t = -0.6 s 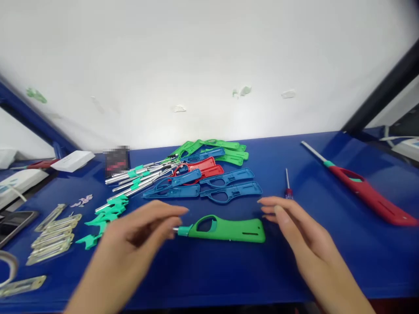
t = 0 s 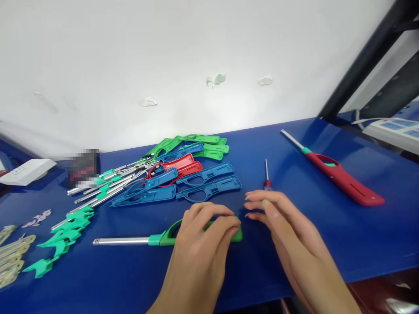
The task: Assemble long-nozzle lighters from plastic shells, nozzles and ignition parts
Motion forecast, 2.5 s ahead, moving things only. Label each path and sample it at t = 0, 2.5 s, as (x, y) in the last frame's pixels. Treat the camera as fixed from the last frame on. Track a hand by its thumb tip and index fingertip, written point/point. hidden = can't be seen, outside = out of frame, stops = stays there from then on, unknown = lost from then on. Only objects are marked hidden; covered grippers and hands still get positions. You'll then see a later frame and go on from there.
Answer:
green long-nozzle lighter: (166, 239) (151, 247)
small screwdriver with red and purple handle: (267, 180) (244, 194)
left hand: (232, 223)/(242, 228) (203, 238)/(209, 219)
right hand: (262, 204)/(249, 197) (238, 181)/(245, 172)

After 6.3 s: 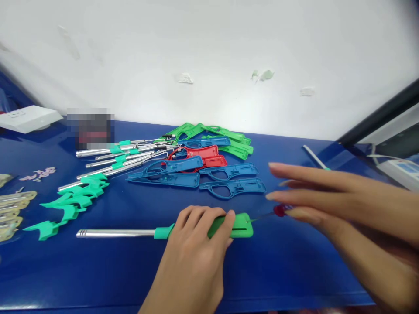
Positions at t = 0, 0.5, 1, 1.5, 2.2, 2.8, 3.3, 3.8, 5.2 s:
small screwdriver with red and purple handle: hidden hidden hidden (275, 215) (281, 207) (273, 213) (272, 211) (277, 211) (276, 195)
left hand: (223, 232)/(238, 216) (224, 232)/(238, 214) (224, 233)/(238, 215) (221, 231)/(238, 215) (219, 229)/(239, 214) (220, 232)/(237, 216) (217, 232)/(235, 216) (220, 233)/(237, 213) (190, 234)/(195, 219)

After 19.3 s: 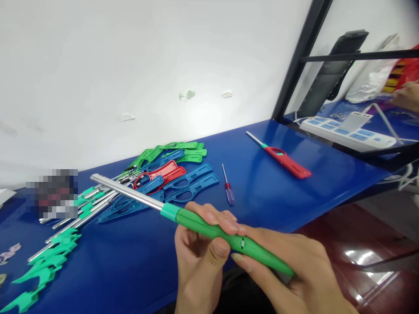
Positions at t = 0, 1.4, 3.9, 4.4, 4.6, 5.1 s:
green long-nozzle lighter: (183, 217) (221, 187) hidden hidden hidden (222, 195)
left hand: (234, 243)/(221, 231) (236, 227)/(220, 194) unknown

